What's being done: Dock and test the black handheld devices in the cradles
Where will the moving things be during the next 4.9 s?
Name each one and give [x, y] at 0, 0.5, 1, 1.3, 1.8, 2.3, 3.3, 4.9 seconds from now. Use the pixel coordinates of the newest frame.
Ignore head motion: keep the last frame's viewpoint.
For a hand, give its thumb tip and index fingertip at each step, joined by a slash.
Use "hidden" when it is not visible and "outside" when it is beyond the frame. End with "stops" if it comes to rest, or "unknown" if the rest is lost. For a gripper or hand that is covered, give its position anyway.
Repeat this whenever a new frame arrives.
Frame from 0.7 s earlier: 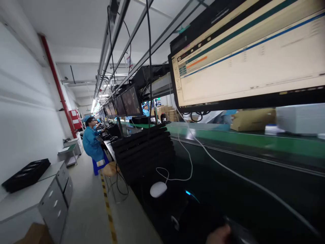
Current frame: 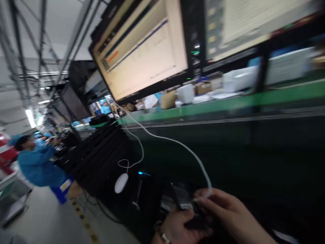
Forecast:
black handheld device: [183, 201] [182, 207] [179, 203] [180, 203] [192, 202] [197, 202] [199, 203] [202, 197]
left hand: [191, 211]/[197, 203] [196, 220]/[190, 202] [199, 217]/[189, 198] [202, 215]/[189, 197] [214, 220]/[199, 198] [210, 213]/[197, 194] [209, 211]/[192, 191] unknown
right hand: [198, 197]/[198, 198] [204, 199]/[210, 205] [198, 200]/[206, 206] [197, 197]/[205, 203] [195, 188]/[196, 186] [197, 188]/[198, 179] [203, 189]/[199, 185] [215, 181]/[211, 175]

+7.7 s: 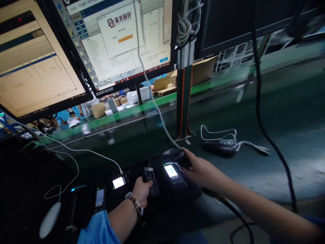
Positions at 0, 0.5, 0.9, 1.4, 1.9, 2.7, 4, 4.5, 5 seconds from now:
black handheld device: [151, 182] [153, 195] [153, 198] [153, 200] [154, 199] [155, 195] hidden hidden [131, 199]
white USB cable: [150, 88] [165, 93] [152, 104] [160, 104] [157, 107] [175, 91] hidden [160, 95] [153, 100]
black and yellow barcode scanner: [184, 163] [192, 166] [197, 168] [197, 168] [197, 168] [199, 171] hidden [195, 167] [195, 167]
left hand: [154, 181]/[151, 177] [150, 196]/[151, 189] [157, 208]/[149, 190] [157, 206]/[147, 192] [156, 207]/[145, 193] [156, 197]/[149, 182] unknown
right hand: [181, 166]/[179, 148] [188, 161]/[190, 154] [163, 189]/[155, 188] [165, 193]/[162, 200] [165, 193]/[167, 200] [191, 162]/[198, 163] unknown

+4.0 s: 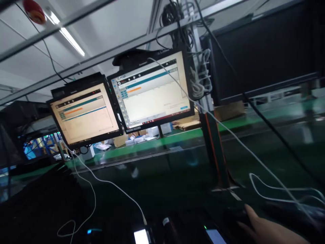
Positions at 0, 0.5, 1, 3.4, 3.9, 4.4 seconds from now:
black handheld device: [142, 237] [142, 237] [142, 237] [142, 237] [142, 237] outside
black handheld device: hidden hidden outside hidden [164, 225] [164, 225]
white USB cable: [107, 181] [107, 181] [107, 181] hidden [131, 156] [105, 186]
white USB cable: hidden [188, 135] [182, 141] [165, 133] stops

